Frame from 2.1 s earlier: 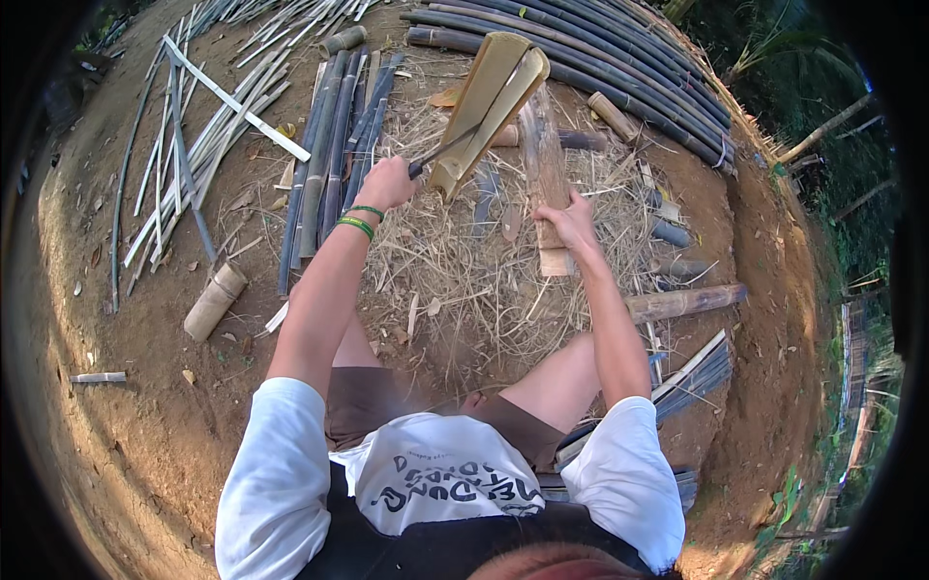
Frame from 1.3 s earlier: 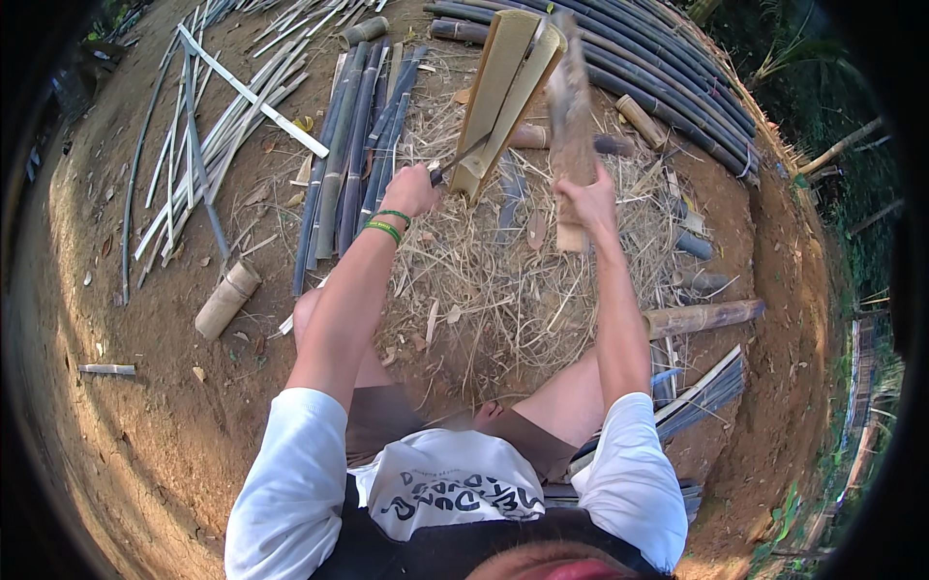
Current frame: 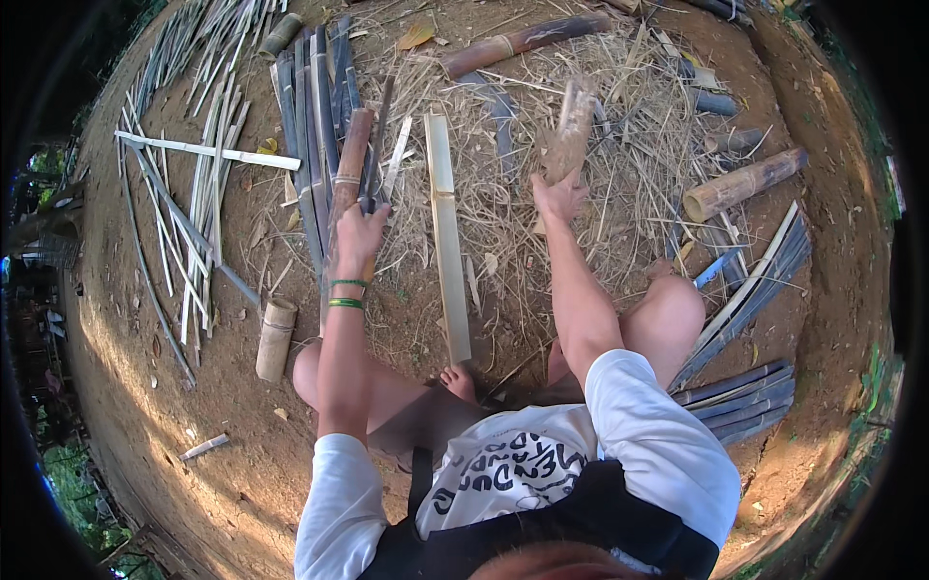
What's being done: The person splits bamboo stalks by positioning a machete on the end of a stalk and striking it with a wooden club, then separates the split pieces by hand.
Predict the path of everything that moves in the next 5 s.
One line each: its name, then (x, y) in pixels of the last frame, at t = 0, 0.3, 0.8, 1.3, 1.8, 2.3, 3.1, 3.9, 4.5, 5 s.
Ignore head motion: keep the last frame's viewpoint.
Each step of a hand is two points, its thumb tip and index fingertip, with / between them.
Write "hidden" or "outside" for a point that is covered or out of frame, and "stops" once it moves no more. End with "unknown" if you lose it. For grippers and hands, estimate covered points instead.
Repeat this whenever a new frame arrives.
machete: (376, 152) (502, 191) (567, 162) (570, 164) (570, 164) (570, 164) (570, 164) (561, 161) (613, 114) (609, 134)
wooden club: (566, 149) (600, 169) stops
split bamboo piece, pale inside: (447, 239) (447, 239) (441, 234) (433, 168) (383, 213) stops
reddish-brown bamboo strip: (345, 196) (335, 212) stops
dark brown bamboo section: (523, 41) (523, 41) (523, 41) (523, 41) (518, 41) (527, 26) (510, 116) (516, 150) (506, 128) (520, 110)
left hand: (389, 205)/(375, 214) (503, 219)/(454, 179) (455, 272)/(417, 249) (435, 149)/(410, 128) (441, 61)/(432, 72) (452, 26)/(443, 35) (408, 258)/(387, 264) (228, 184)/(290, 83) (418, 115)/(455, 96) (511, 131)/(474, 99)
right hand: (528, 172)/(566, 170) (493, 186)/(493, 193) (562, 193)/(591, 181) (573, 191)/(611, 182) (570, 196)/(611, 186) (568, 192)/(610, 183) (472, 127)/(516, 108) (537, 218)/(561, 204) (599, 171)/(587, 173) (613, 351)/(610, 317)

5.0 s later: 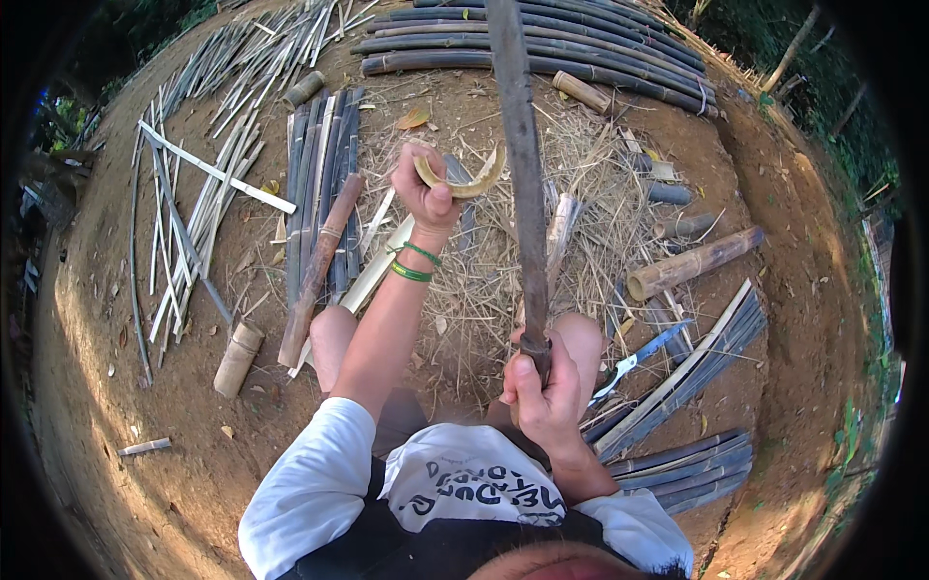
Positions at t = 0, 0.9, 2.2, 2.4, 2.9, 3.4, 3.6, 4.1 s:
machete: (528, 203) (502, 249) (493, 258) stops
dark brown bamboo section: (462, 181) (479, 212) (476, 220) (477, 221) stops
left hand: (442, 187)/(431, 170) (472, 221)/(451, 206) (490, 239)/(454, 210) (490, 239)/(454, 212) (493, 241)/(455, 212) (497, 247)/(461, 207) stops
right hand: (512, 360)/(513, 337) (506, 370)/(510, 357) (504, 377)/(509, 361) (505, 376)/(510, 359) (505, 373)/(512, 363) (507, 368)/(514, 364) (511, 373)/(514, 373) (502, 371)/(513, 368)

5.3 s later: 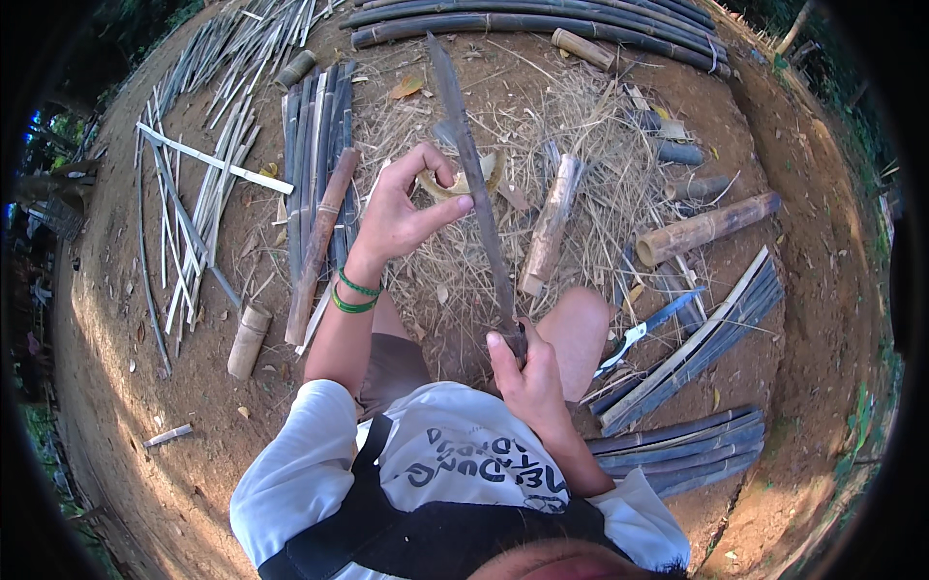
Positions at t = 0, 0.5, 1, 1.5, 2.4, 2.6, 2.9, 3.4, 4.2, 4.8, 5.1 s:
machete: (486, 217) (488, 216) (484, 201) (482, 171) (326, 92) (341, 80) (381, 74) (407, 83) (432, 143) stops
wooden club: (550, 225) (550, 225) (550, 225) (550, 225) (558, 212) (557, 216) (602, 89) (528, 62) (551, 129) (516, 140) (553, 46)
dark brown bamboo section: (459, 180) (466, 180) (453, 167) (457, 146) (407, 103) (399, 94) (405, 89) (424, 91) (461, 89) (459, 83) (459, 81)
left hand: (469, 205)/(445, 184) (445, 122)/(439, 37) (643, 92)/outside outside (305, 155)/(291, 183) (319, 150)/(305, 176) (362, 128)/(339, 153) (390, 133)/(363, 146) (415, 180)/(393, 187) stops
right hand: (492, 338)/(498, 340) (490, 328)/(502, 327) (486, 312)/(500, 315) (483, 266)/(498, 275) (524, 251)/(573, 250) (534, 235)/(554, 234) (584, 146)/(605, 132) (565, 123)/(592, 82) (553, 171)/(576, 144) (528, 181)/(549, 149) (540, 94)/(573, 64)

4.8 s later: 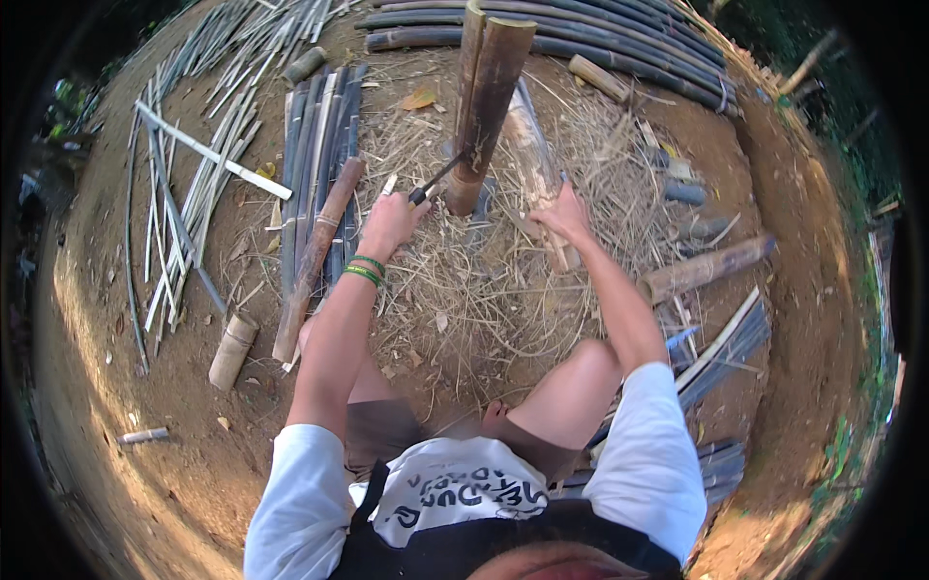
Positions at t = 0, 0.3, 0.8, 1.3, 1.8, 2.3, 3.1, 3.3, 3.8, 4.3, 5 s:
machete: (443, 171) (445, 170) (450, 211) (442, 199) (424, 224) (523, 319) (631, 292) (683, 238) (503, 288) (478, 280) (499, 264)
wooden club: (537, 174) (598, 86) (524, 223) (569, 210) (605, 256) (603, 270) stops
dark brown bamboo section: (489, 109) (489, 105) (533, 148) (483, 224) (462, 304) (462, 304) (444, 290) (454, 240) (463, 281) (467, 269) (474, 251)
long bamboo strip, pale inside: hidden hidden (482, 106) (454, 339) (347, 272) (333, 291) stops
left hand: (433, 204)/(408, 212) (430, 207)/(406, 214) (439, 242)/(419, 243) (445, 223)/(432, 245) (424, 240)/(431, 262) (506, 319)/(480, 303) (448, 294)/(432, 271) (447, 233)/(453, 227) (447, 268)/(455, 255) (447, 251)/(456, 246) (480, 268)/(475, 247)
right hand: (541, 217)/(565, 184) (573, 132)/(608, 104) (524, 248)/(544, 230) (557, 215)/(561, 220) (585, 266)/(605, 275) (525, 295)/(517, 306) (610, 298)/(614, 302) (661, 284)/(649, 287) (504, 421)/(508, 421) (486, 414)/(495, 416) (498, 385)/(500, 390)

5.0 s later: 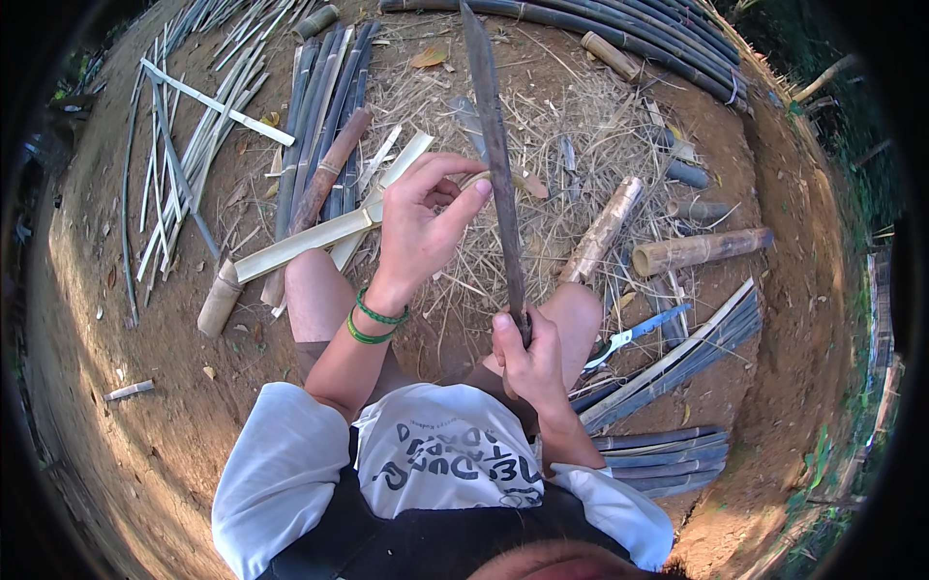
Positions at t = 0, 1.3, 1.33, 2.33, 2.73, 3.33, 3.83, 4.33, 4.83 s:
dark brown bamboo section: (479, 178) (480, 192) (480, 193) (487, 188) (489, 183) (492, 179) (498, 177) (495, 167) (489, 165)
left hand: (485, 189)/(482, 170) (482, 204)/(472, 186) (482, 205)/(473, 186) (485, 207)/(477, 185) (487, 196)/(478, 176) (492, 196)/(481, 173) (494, 189)/(486, 172) (544, 48)/outside (696, 150)/(759, 90)
right hand: (494, 317)/(495, 326) (486, 330)/(486, 343) (487, 330)/(486, 344) (483, 318)/(486, 330) (483, 312)/(492, 322) (484, 308)/(493, 322) (489, 305)/(497, 320) (492, 298)/(499, 308) (485, 294)/(497, 300)

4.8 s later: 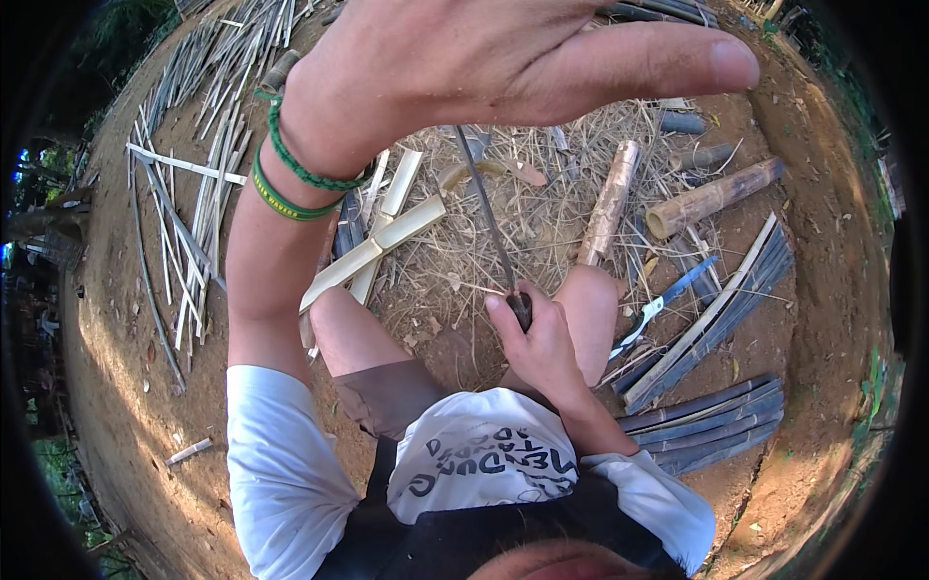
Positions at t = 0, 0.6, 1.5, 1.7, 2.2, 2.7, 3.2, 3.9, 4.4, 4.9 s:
machete: (480, 191) (473, 187) (491, 202) (493, 175) (383, 99) (386, 96) (419, 81) (447, 121) (432, 143) (499, 169)
wooden club: (608, 204) (608, 204) (608, 204) (608, 204) (608, 204) (607, 209) (634, 34) (545, 85) (622, 226) (598, 236)
dark brown bamboo section: (469, 173) (465, 164) (469, 140) (474, 124) (441, 104) (433, 91) (457, 82) (481, 74) (443, 70) (508, 89)
left hand: (645, 106)/(699, 17) (633, 78)/outside (533, 58)/(548, 19) outside (364, 164)/(345, 190) (370, 168)/(352, 192) (410, 139)/(382, 160) (447, 159)/(422, 166) (442, 150)/(419, 164) (462, 141)/(428, 124)
right hand: (487, 301)/(505, 303) (487, 296)/(505, 309) (481, 242)/(497, 271) (488, 190)/(474, 228) (536, 142)/(538, 168) (588, 214)/(599, 224) (613, 79)/(659, 37) (553, 133)/(567, 87) (613, 226)/(647, 205) (488, 201)/(490, 210)

